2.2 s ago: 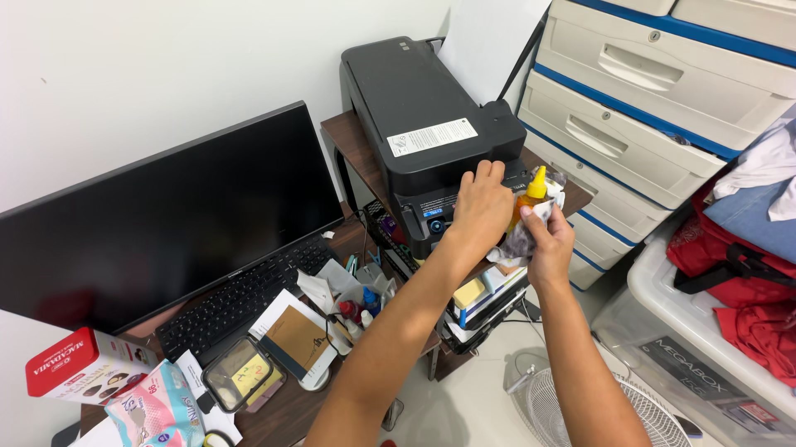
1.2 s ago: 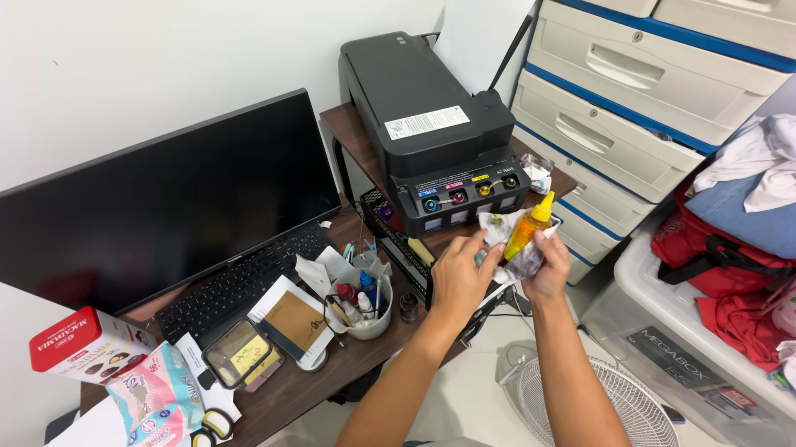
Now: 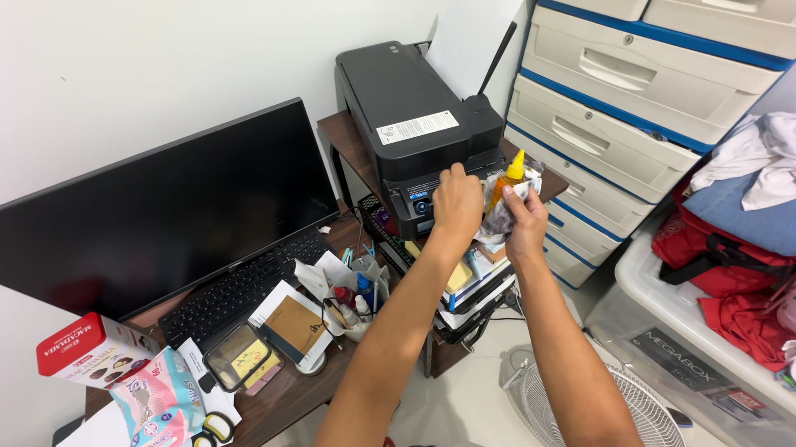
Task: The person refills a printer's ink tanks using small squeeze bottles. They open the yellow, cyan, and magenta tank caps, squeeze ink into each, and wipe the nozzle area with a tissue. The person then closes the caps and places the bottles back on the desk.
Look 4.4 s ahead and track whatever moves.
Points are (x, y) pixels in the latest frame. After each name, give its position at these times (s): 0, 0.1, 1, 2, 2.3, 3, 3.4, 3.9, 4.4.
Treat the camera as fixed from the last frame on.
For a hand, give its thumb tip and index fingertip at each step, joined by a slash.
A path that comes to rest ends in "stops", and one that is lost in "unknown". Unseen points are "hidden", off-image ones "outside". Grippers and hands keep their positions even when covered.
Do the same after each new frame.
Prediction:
yellow ink bottle: (506, 183) (506, 182) (516, 206) (420, 266) (358, 290) (270, 380) (268, 380) (275, 385) (275, 385)
ink-stained tissue: (502, 214) (503, 213) (503, 230) (433, 304) (375, 322) (325, 350) (332, 341) (396, 312) (410, 308)
left hand: (472, 192)/(471, 192) (471, 194)/(472, 192) (488, 234)/(487, 224) (431, 290)/(408, 261) (369, 310)/(350, 284) (284, 379)/(259, 378) (290, 375)/(249, 373) (365, 269)/(356, 259) (364, 271)/(359, 259)
right hand: (509, 190)/(508, 178) (509, 189)/(508, 178) (525, 212)/(519, 199) (435, 274)/(429, 250) (379, 290)/(367, 274) (332, 325)/(328, 334) (341, 321)/(335, 325) (412, 292)/(401, 294) (429, 290)/(418, 288)

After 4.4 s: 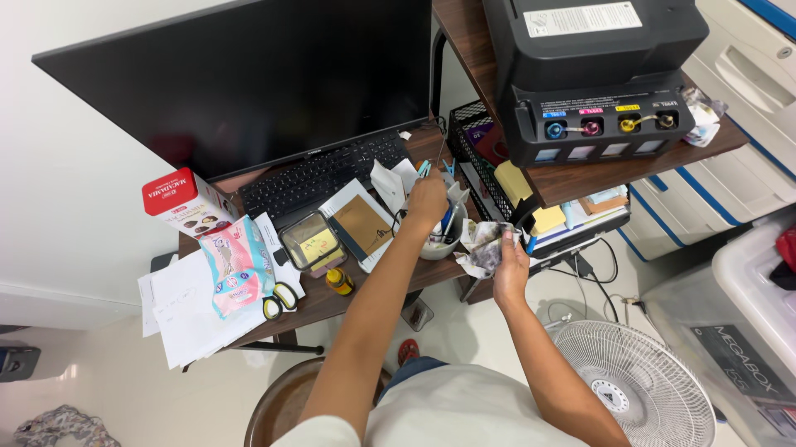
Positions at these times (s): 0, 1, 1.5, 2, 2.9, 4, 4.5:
ink-stained tissue: (483, 247) (448, 206) (474, 222) (527, 227) (523, 211) (533, 194) (525, 195)
cyan ink bottle: (447, 200) (454, 178) (488, 196) (534, 205) (542, 190) (540, 184) (525, 197)
left hand: (438, 196)/(436, 182) (459, 169)/(456, 140) (456, 187)/(449, 156) (510, 250)/(490, 200) (505, 244)/(482, 192) (511, 238)/(489, 190) (491, 240)/(479, 201)
right hand: (510, 234)/(496, 229) (434, 202)/(446, 177) (476, 209)/(482, 190) (548, 208)/(517, 193) (505, 201)/(506, 196) (517, 189)/(526, 172) (509, 201)/(503, 178)

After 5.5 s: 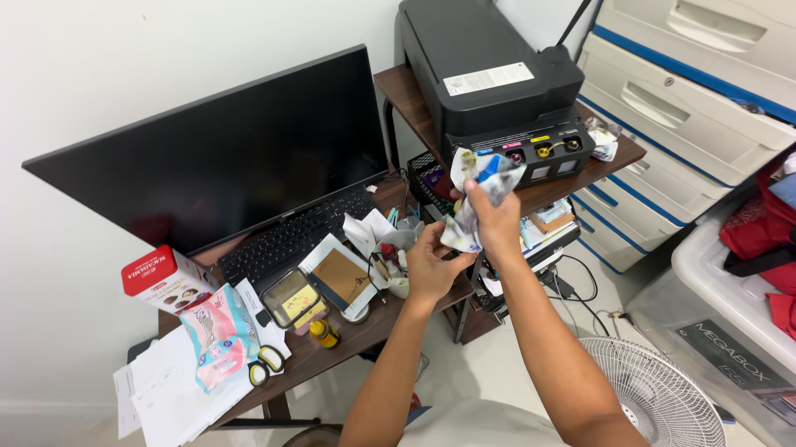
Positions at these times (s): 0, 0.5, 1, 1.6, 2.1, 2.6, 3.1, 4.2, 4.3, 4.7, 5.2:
ink-stained tissue: (474, 201) (510, 198) (543, 223) (557, 214) (545, 210) (512, 223) (512, 235) (522, 247) (518, 252) (528, 234) (541, 207)
cyan ink bottle: (476, 189) (505, 196) (511, 244) (526, 226) (524, 226) (514, 218) (515, 212) (528, 234) (527, 239) (528, 218) (534, 190)
left hand: (475, 252)/(455, 224) (498, 254)/(478, 230) (496, 270)/(496, 248) (509, 261)/(508, 242) (509, 258)/(501, 233) (514, 258)/(489, 234) (524, 194)/(516, 185) (534, 229)/(541, 215) (530, 236)/(538, 224) (481, 164)/(483, 147) (487, 168)/(488, 160)
right hand: (470, 184)/(465, 184) (511, 182)/(500, 180) (529, 211)/(521, 207) (605, 192)/(573, 199) (552, 199)/(537, 197) (514, 220)/(513, 205) (495, 229)/(510, 199) (504, 250)/(512, 216) (505, 255)/(512, 220) (510, 238)/(517, 207) (518, 213)/(534, 180)

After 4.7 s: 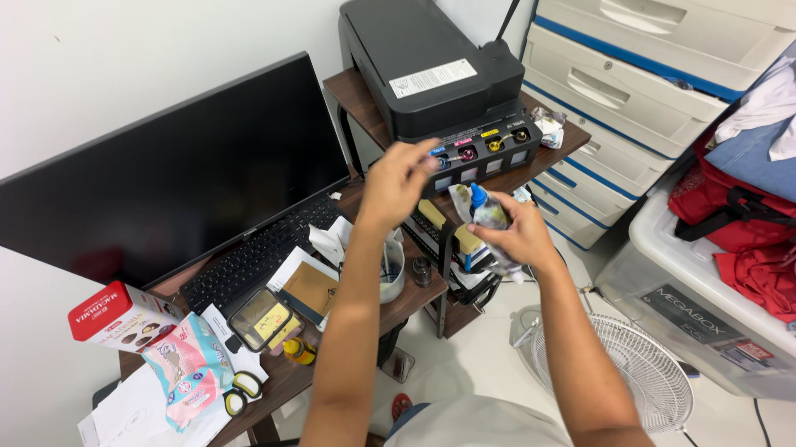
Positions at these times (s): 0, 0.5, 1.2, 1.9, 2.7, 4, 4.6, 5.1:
ink-stained tissue: (488, 226) (497, 199) (480, 179) (463, 163) (463, 162) (459, 161) (529, 151) (526, 151)
cyan ink bottle: (486, 211) (489, 183) (475, 175) (471, 161) (471, 159) (471, 156) (476, 145) (474, 144)
cyan tank cap: (440, 161) (444, 157) (443, 150) (440, 147) (439, 135) hidden hidden hidden
left hand: (433, 163)/(434, 146) (442, 165)/(442, 157) (445, 148)/(445, 147) (439, 150)/(442, 145) (440, 131)/(438, 137) (420, 146)/(420, 134) (417, 153)/(412, 136) (418, 159)/(414, 141)
right hand: (471, 232)/(475, 200) (476, 207)/(489, 172) (481, 204)/(486, 169) (486, 170)/(487, 162) (488, 169)/(486, 162) (481, 165)/(480, 158) (478, 173)/(475, 156) (474, 173)/(471, 155)

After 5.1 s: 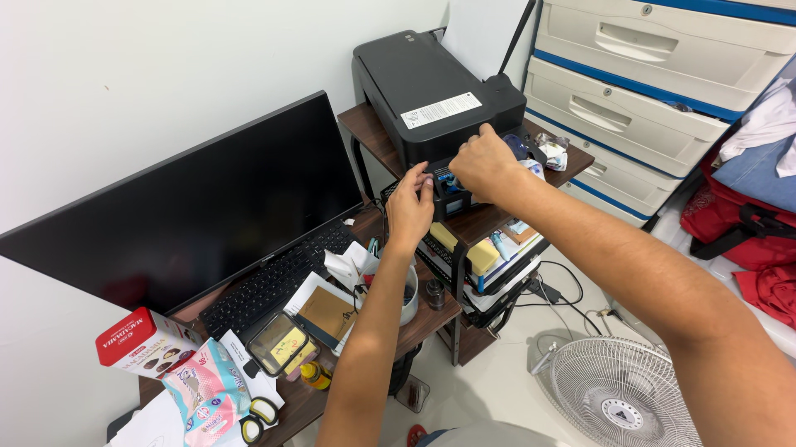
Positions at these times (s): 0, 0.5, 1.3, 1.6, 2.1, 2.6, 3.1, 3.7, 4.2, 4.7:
ink-stained tissue: (531, 169) (532, 170) (529, 178) (526, 174) (523, 182) (523, 182) (524, 181) (528, 180) (524, 232) (521, 232)
left hand: (429, 180)/(425, 163) (425, 182)/(423, 164) (428, 193)/(432, 172) (432, 203)/(434, 176) (435, 206)/(433, 177) (439, 207)/(434, 176) (438, 208)/(433, 178) (440, 209)/(433, 177) (439, 203)/(434, 177) (451, 183)/(449, 176)

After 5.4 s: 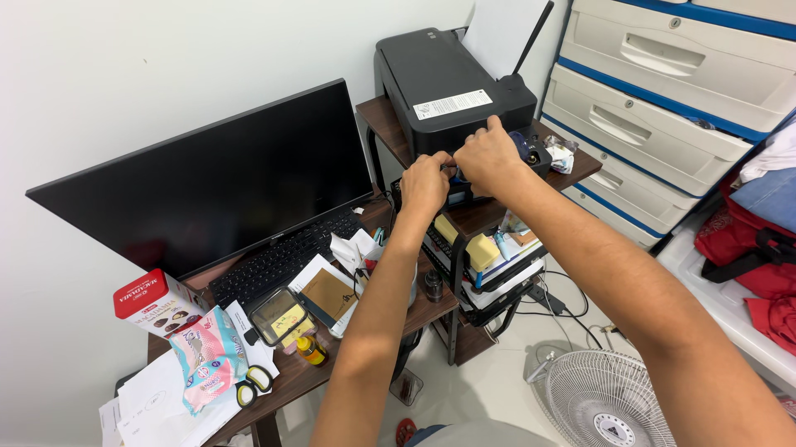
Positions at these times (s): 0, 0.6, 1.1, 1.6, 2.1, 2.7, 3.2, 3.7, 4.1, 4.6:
ink-stained tissue: (512, 223) (512, 224) (513, 226) (512, 226) (524, 225) (517, 243) (480, 253) (412, 304) (388, 332) (394, 336)
cyan ink bottle: (489, 156) (489, 158) (492, 158) (493, 158) (504, 197) (505, 208) (473, 216) (402, 270) (367, 292) (352, 292)
left hand: (446, 170)/(453, 162) (448, 170)/(453, 162) (451, 175)/(452, 167) (452, 173)/(453, 168) (456, 173)/(453, 170) (454, 175)/(451, 169) (436, 169)/(433, 162) (405, 273)/(395, 264) (364, 289)/(355, 283) (341, 287)/(330, 286)
right hand: (484, 183)/(481, 168) (484, 184)/(481, 167) (484, 185)/(481, 168) (485, 185)/(483, 169) (505, 224)/(503, 189) (492, 224)/(491, 194) (464, 234)/(463, 212) (399, 288)/(398, 261) (377, 316)/(372, 287) (383, 308)/(381, 308)

